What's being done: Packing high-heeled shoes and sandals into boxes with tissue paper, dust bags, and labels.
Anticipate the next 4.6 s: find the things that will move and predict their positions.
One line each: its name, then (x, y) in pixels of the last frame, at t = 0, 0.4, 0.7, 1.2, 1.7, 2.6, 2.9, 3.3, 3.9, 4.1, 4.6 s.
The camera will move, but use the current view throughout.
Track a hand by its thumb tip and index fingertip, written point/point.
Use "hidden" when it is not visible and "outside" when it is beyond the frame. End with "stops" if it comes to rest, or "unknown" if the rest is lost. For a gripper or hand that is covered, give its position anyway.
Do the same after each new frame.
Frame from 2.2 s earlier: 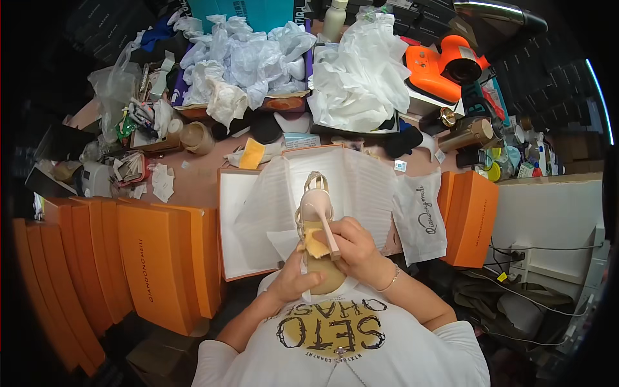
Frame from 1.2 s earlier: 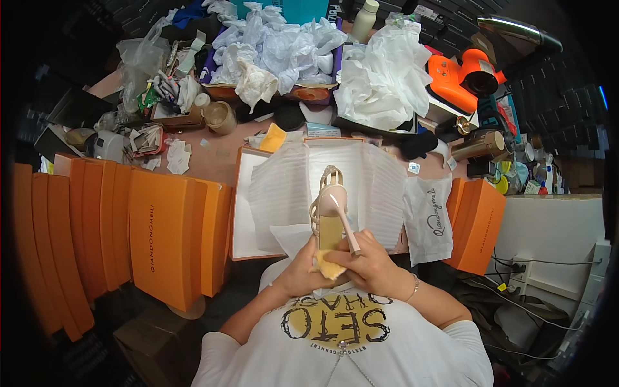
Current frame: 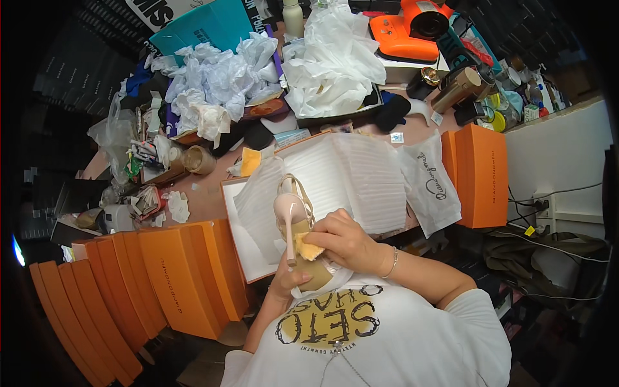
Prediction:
pink high-heeled sandal: (298, 230) (295, 231) (296, 230) (298, 230) (296, 228) (301, 225) (296, 224) (270, 216) (346, 232) (355, 240) (348, 284)
yellow cleaning pad: (309, 247) (316, 267) (319, 268) (315, 266) (363, 196) (318, 248) (312, 230) (283, 121) (274, 122) stops
white dust bag: (334, 279) (326, 239) (328, 237) (330, 243) (331, 239) (331, 276) (331, 270) (314, 240) (260, 214) (275, 216) (287, 242)
left hand: (309, 273)/(320, 242) (307, 277)/(316, 244) (306, 276)/(314, 241) (313, 277)/(317, 238) (312, 269)/(315, 236) (313, 273)/(320, 233) (306, 263)/(314, 229) (286, 251)/(277, 218) (297, 242)/(301, 218) (287, 233)/(286, 214) (301, 256)/(312, 242)
right hand: (320, 249)/(309, 242) (325, 263)/(312, 256) (325, 266)/(313, 256) (321, 269)/(305, 259) (349, 222)/(341, 217) (319, 248)/(304, 238) (315, 237)/(301, 231) (277, 121)/(276, 90) (360, 248)/(332, 212) (372, 259)/(354, 236) (374, 281)/(342, 284)

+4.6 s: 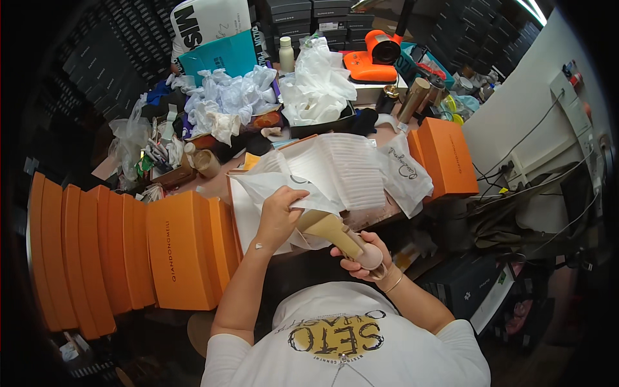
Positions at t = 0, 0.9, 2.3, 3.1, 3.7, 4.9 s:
white dust bag: (285, 193) (444, 230) (369, 152) (309, 152) (317, 191) (318, 168)
white dust bag: (402, 174) (402, 174) (402, 174) (402, 174) (402, 174) (407, 140)
white ribbed wrapping sheet: (337, 172) (337, 172) (337, 172) (283, 187) (324, 161) (336, 166)
left hand: (297, 207)/(306, 193) (449, 283)/(467, 270) (354, 168)/(343, 153) (251, 208)/(246, 205) (276, 190)/(275, 187) (373, 168)/(370, 168)
right hand: (363, 231)/(334, 237) (434, 221)/(412, 211) (381, 158)/(376, 153) (320, 179)/(321, 173) (315, 213)/(310, 201) (406, 125)/(399, 114)

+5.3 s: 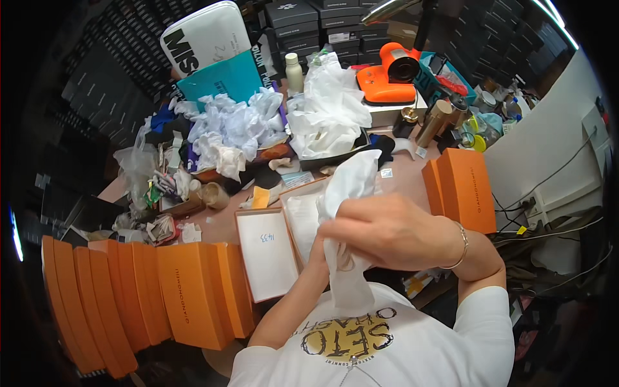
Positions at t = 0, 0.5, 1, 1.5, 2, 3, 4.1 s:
white dust bag: (348, 208) (281, 221) (307, 224) (307, 231) (305, 220) (312, 220) (283, 275)
pink high-heeled sandal: hidden hidden hidden (339, 266) (323, 261) hidden hidden
left hand: (328, 213)/(353, 208) (257, 236)/(267, 226) (290, 248)/(298, 238) (256, 202)/(251, 199) (279, 245)/(276, 237) (329, 275)/(337, 258) (233, 292)/(261, 286)
right hand: (352, 247)/(332, 232) (319, 258)/(315, 252) (311, 255)/(306, 238) (335, 251)/(327, 255) (332, 259)/(320, 260) (333, 240)/(318, 238) (285, 306)/(288, 298)

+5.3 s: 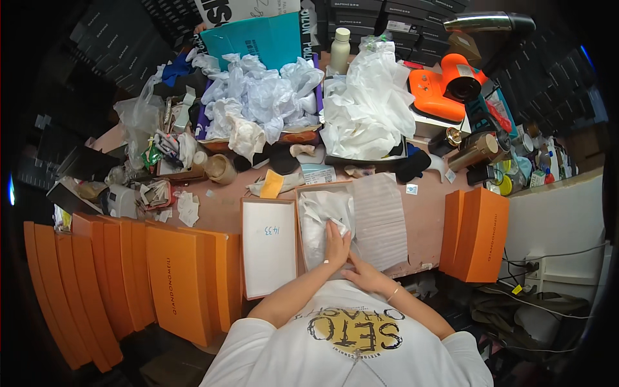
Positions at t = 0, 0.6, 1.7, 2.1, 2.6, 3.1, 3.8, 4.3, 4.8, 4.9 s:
orange shoebox lid: (269, 247) (269, 247) (301, 265) (288, 226) (320, 224) (321, 223) (330, 231) (316, 217) stops
white ribbed wrapping sheet: (372, 221) (329, 232) (339, 278) stops
pale green sticker strip: hidden hidden hidden hidden hidden hidden hidden (188, 110) (327, 191) (336, 195)
left hand: (348, 232)/(329, 219) (335, 275)/(334, 253) (305, 280)/(275, 236) (257, 258)/(235, 232) (290, 238)/(278, 219) (218, 136)/(213, 124) (182, 100)/(179, 96) (178, 78)/(178, 77) (309, 240)/(309, 219) (324, 253)/(325, 240)
right hand: (346, 273)/(347, 251) (323, 229)/(317, 220) (311, 266)/(305, 236) (423, 222)/(417, 212) (336, 277)/(327, 266) (316, 241)/(317, 216) (320, 260)/(323, 240) (309, 240)/(312, 212) (324, 209)/(314, 210) (333, 208)/(323, 208)

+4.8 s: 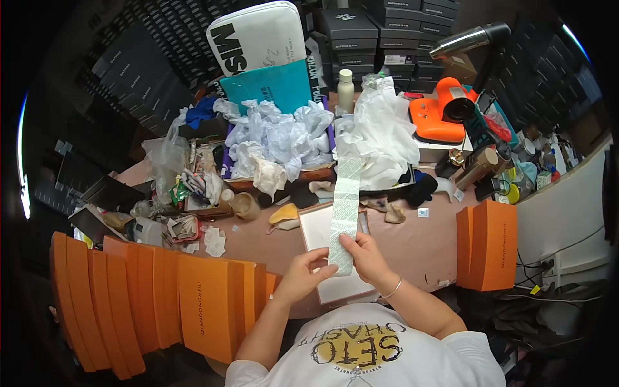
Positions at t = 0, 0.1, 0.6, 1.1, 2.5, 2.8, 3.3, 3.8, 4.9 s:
pale green sticker strip: (344, 218) (352, 221) (329, 247) (329, 270) (207, 153) hidden hidden hidden hidden
small square sticker: hidden hidden hidden (354, 261) (368, 244) (364, 222) (365, 263) (344, 252) (340, 225)
left hand: (330, 261)/(329, 243) (344, 273)/(345, 262) (338, 276)/(341, 272) (319, 288)/(330, 276) (212, 165)/(209, 153) (229, 147)/(227, 144) (356, 244)/(371, 264) (340, 252)/(338, 252) (337, 225)/(326, 212)
right hand: (343, 234)/(333, 235) (351, 233)/(342, 234) (344, 278)/(344, 261) (358, 256)/(353, 259) (371, 235)/(370, 238) (365, 215)/(363, 217) (369, 257)/(370, 247) (373, 279)/(374, 268) (355, 282)/(356, 274)

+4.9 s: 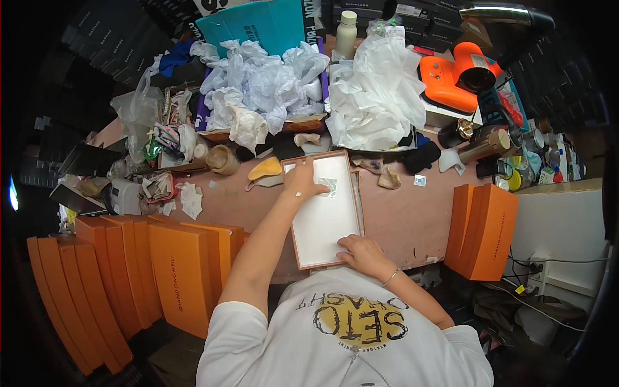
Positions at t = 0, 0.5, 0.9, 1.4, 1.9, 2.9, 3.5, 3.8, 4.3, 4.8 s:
orange shoebox base: (358, 208) (358, 208) (344, 215) (329, 223) (487, 250) (492, 232) stops
orange shoebox lid: (323, 210) (326, 204) (373, 240) (329, 213) (496, 243) (513, 232) stops
orange shoebox lid: (180, 277) (180, 277) (180, 277) (180, 277) (180, 277) (180, 277) (214, 283) (345, 244) (291, 263) (283, 243)
orange shoebox base: (213, 278) (213, 278) (213, 278) (213, 278) (213, 278) (213, 278) (224, 283) (347, 244) (351, 233) (357, 227)
white ribbed wrapping sheet: hidden hidden hidden hidden hidden hidden hidden hidden (351, 230) (311, 238)
left hand: (324, 186)/(313, 171) (361, 213)/(346, 212) (339, 272)/(349, 262) (302, 233)/(301, 229) (450, 277)/(448, 238) (384, 291)/(376, 271) (208, 314)/(191, 300) (327, 264)/(317, 249) (307, 249)/(300, 235) (360, 278)/(368, 258)
right hand: (341, 254)/(342, 244) (368, 235)/(368, 228) (398, 251)/(393, 232) (345, 221)/(350, 213) (500, 276)/(504, 246) (444, 259)/(442, 242) (241, 282)/(249, 249) (365, 241)/(367, 228) (361, 256)/(362, 238) (293, 283)/(288, 274)

